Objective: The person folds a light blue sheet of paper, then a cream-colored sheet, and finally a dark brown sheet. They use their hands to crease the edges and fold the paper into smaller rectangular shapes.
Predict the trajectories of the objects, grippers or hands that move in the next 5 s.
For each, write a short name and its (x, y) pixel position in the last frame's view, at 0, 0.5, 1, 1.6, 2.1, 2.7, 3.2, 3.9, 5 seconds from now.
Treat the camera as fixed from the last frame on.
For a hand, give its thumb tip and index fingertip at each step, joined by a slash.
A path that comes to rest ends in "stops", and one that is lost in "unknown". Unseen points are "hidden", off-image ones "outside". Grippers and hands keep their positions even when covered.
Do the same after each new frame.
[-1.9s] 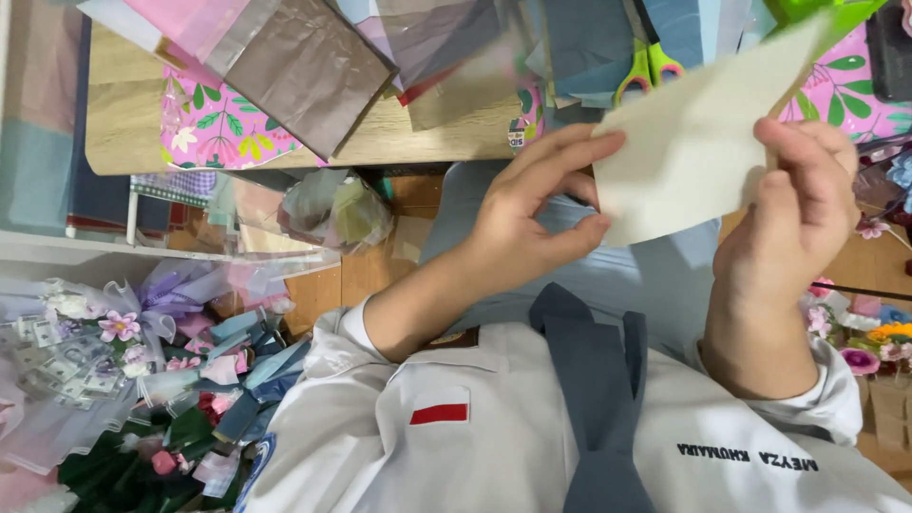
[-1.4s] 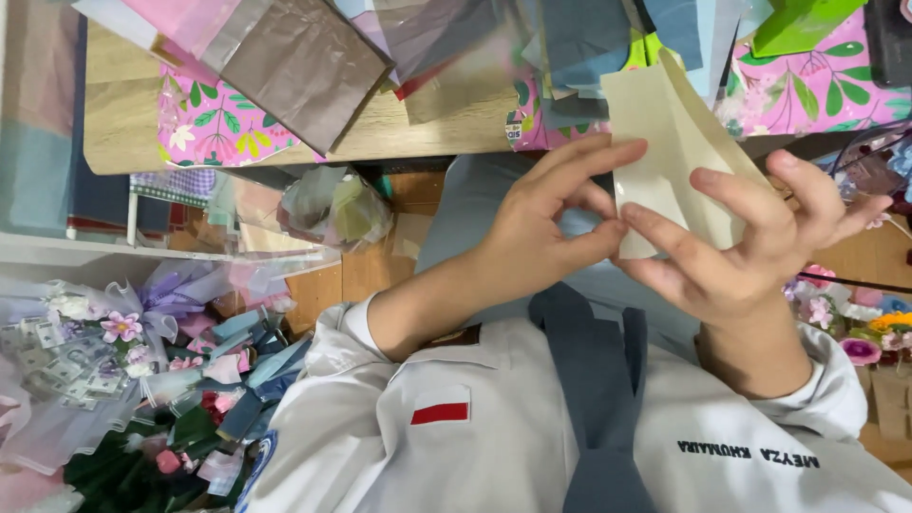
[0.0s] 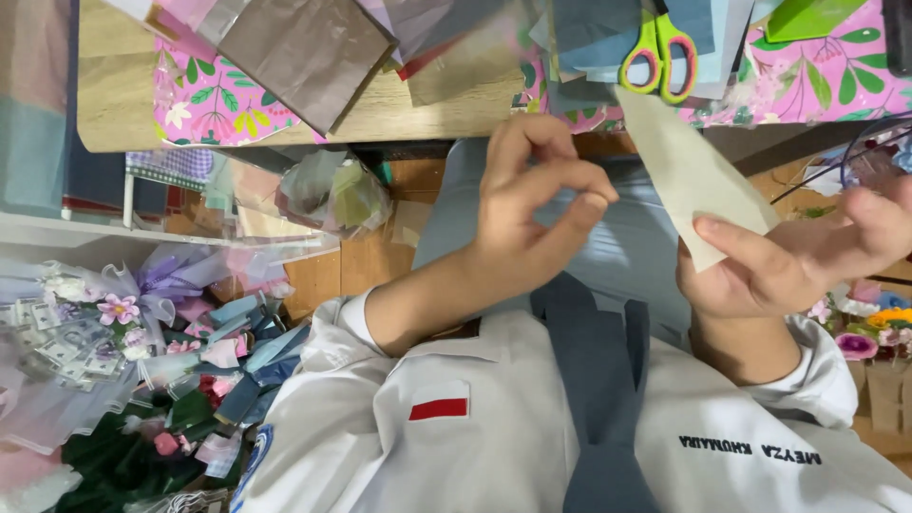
cream paper sheet: (691, 178) (666, 218) (652, 194) (717, 182) (744, 184) (755, 183) (697, 182) (679, 167) (585, 255)
left hand: (596, 185)/(611, 193) (610, 208)/(631, 219) (605, 239)/(628, 238) (647, 221)/(645, 214) (626, 201)/(634, 212) (625, 196)/(623, 200) (599, 166)/(600, 170) (543, 130)/(550, 126) (613, 211)/(596, 194)
right hand: (687, 261)/(700, 206) (663, 212)/(723, 210) (664, 227)/(646, 225) (675, 225)/(668, 207) (661, 219)/(648, 209) (654, 219)/(641, 204) (672, 217)/(661, 207) (684, 212)/(680, 218) (648, 201)/(627, 236)

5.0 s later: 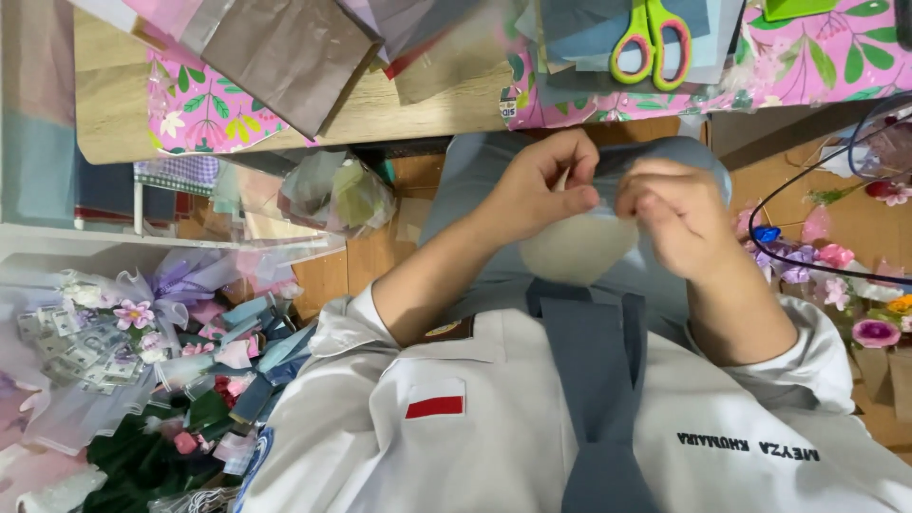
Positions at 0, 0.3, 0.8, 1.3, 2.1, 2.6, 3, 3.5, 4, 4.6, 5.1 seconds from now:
cream paper sheet: (577, 245) (578, 243) (568, 239) (484, 203) (607, 116) (600, 50) (592, 62) (582, 43) outside stops
dark brown translucent sheet: (425, 17) (425, 17) (425, 17) (425, 17) (425, 17) (425, 17) (425, 17) (425, 17) (425, 17) outside outside
green and pink scissors: (648, 29) (648, 29) (648, 29) (648, 29) (648, 29) (680, 24) (669, 26) (693, 4) (676, 8) (649, 2) outside
left hand: (604, 199)/(587, 182) (604, 177)/(544, 173) (568, 146)/(525, 160) (471, 86)/(499, 127) (537, 87)/(520, 81) (569, 60)/(571, 36) (545, 42)/(533, 6) (526, 23)/(518, 24) outside outside outside
right hand: (640, 188)/(622, 224) (620, 182)/(625, 165) (754, 82)/(750, 93) (748, 92)/(748, 74) (620, 153)/(622, 138) (656, 51)/(698, 2) (691, 40)/(671, 30) (726, 9)/(730, 3) (724, 11)/(713, 6) (637, 43)/(649, 18) (592, 66)/(598, 43)

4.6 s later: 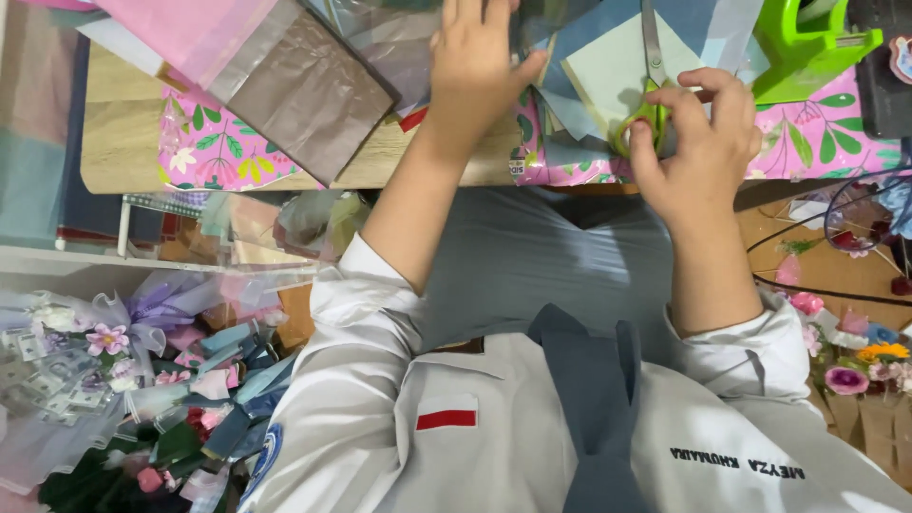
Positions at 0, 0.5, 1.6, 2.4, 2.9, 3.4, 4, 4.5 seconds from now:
dark brown translucent sheet: (413, 40) (521, 18) (606, 103) (611, 157) (614, 200) (496, 270) (488, 287) (515, 282)
green and pink scissors: (653, 93) (651, 82) hidden hidden hidden (662, 169) stops
left hand: (543, 54)/(513, 13) (479, 72)/(498, 58) (388, 124)/(337, 83) (382, 175)/(377, 148) (460, 230)/(454, 237) (541, 282)/(548, 280) (559, 322)/(556, 329) (550, 306)/(548, 313)
right hand: (640, 124)/(651, 104) (597, 139)/(604, 120) (730, 125)/(725, 126) (755, 167)/(759, 178) (765, 161)/(774, 160) (562, 287)/(571, 285) (563, 311)/(574, 328) (607, 288)/(608, 292)

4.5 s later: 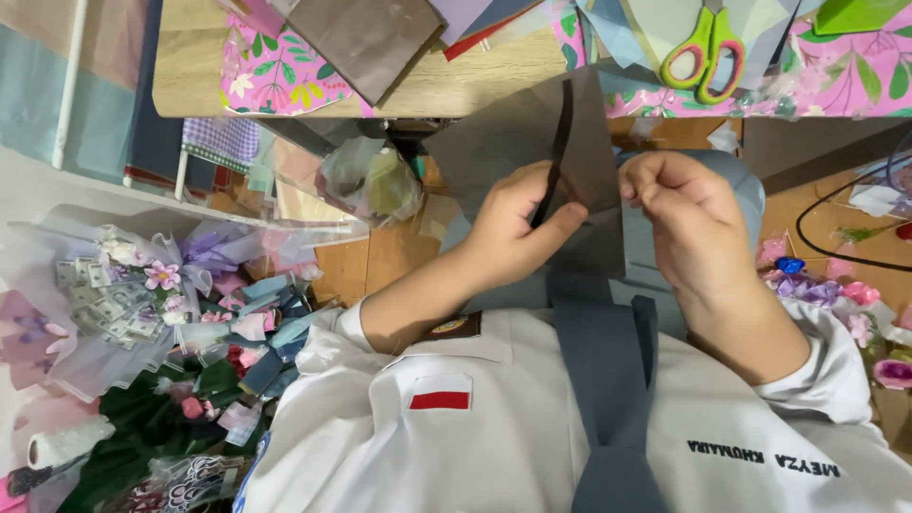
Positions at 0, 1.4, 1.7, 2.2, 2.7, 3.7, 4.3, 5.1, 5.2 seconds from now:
dark brown translucent sheet: (549, 157) (568, 165) (576, 174) (581, 172) (571, 176) (595, 171) (584, 176) stops
clear tape strip: hidden hidden hidden (637, 223) (639, 221) (643, 218) (645, 207) (648, 191) (645, 189)
left hand: (581, 201)/(578, 210) (600, 210)/(602, 209) (599, 209)/(600, 211) (584, 208)/(590, 212) (597, 207)/(598, 214) (593, 217)/(590, 215) (582, 208)/(601, 196) (570, 192)/(571, 205) (564, 186)/(577, 196)
right hand: (640, 192)/(641, 198) (630, 203)/(630, 207) (632, 205)/(614, 208) (647, 232)/(646, 222) (621, 202)/(625, 203) (665, 195)/(665, 208) (635, 241)/(650, 194) (664, 183)/(666, 189) (666, 182)/(668, 187)

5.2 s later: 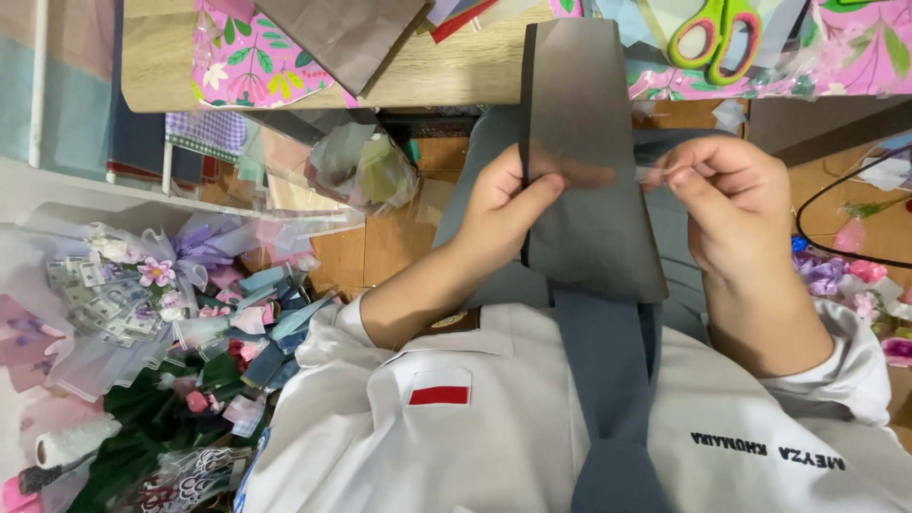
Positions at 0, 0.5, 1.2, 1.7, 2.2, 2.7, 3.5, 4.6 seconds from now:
dark brown translucent sheet: (584, 164) (539, 137) (570, 130) (555, 138) (584, 134) (627, 91) (624, 129) (612, 124)
clear tape strip: (650, 175) (803, 78) (784, 72) hidden hidden hidden hidden hidden
left hand: (563, 176)/(577, 186) (477, 120)/(489, 86) (545, 133)/(557, 116) (514, 124)/(537, 87) (491, 111)/(588, 75) (422, 172)/(537, 93) (584, 184)/(599, 174) (589, 192)/(608, 180)
right hand: (672, 168)/(674, 172) (824, 82)/(830, 89) (775, 79)/(791, 53) (783, 86)/(784, 78) (695, 161)/(643, 139) (711, 143)/(729, 141) (620, 169)/(636, 170) (648, 161)/(637, 173)

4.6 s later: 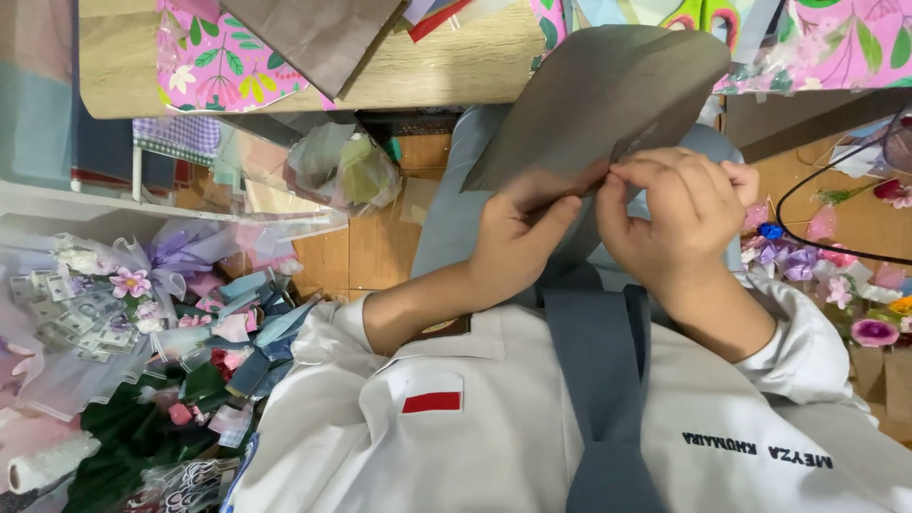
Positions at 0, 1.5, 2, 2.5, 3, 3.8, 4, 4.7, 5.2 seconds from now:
dark brown translucent sheet: (596, 128) (557, 150) (552, 169) (565, 145) (587, 144) (539, 129) (544, 126) (602, 121) (593, 103)
clear tape strip: hidden hidden hidden (648, 180) (686, 143) (780, 64) hidden hidden hidden
left hand: (574, 198)/(593, 185) (576, 215)/(594, 195) (580, 210)/(615, 199) (559, 200)/(564, 203) (542, 178)/(545, 179) (544, 162)/(548, 167) (552, 163)/(553, 167) (579, 162)/(595, 164) (535, 119)/(560, 140)
right hand: (632, 165)/(622, 177) (624, 173)/(622, 183) (622, 199)/(626, 205) (663, 169)/(667, 178) (721, 135)/(718, 137) (770, 87)/(789, 69) (699, 111)/(789, 66) (710, 157)/(594, 155) (680, 138)/(679, 118)

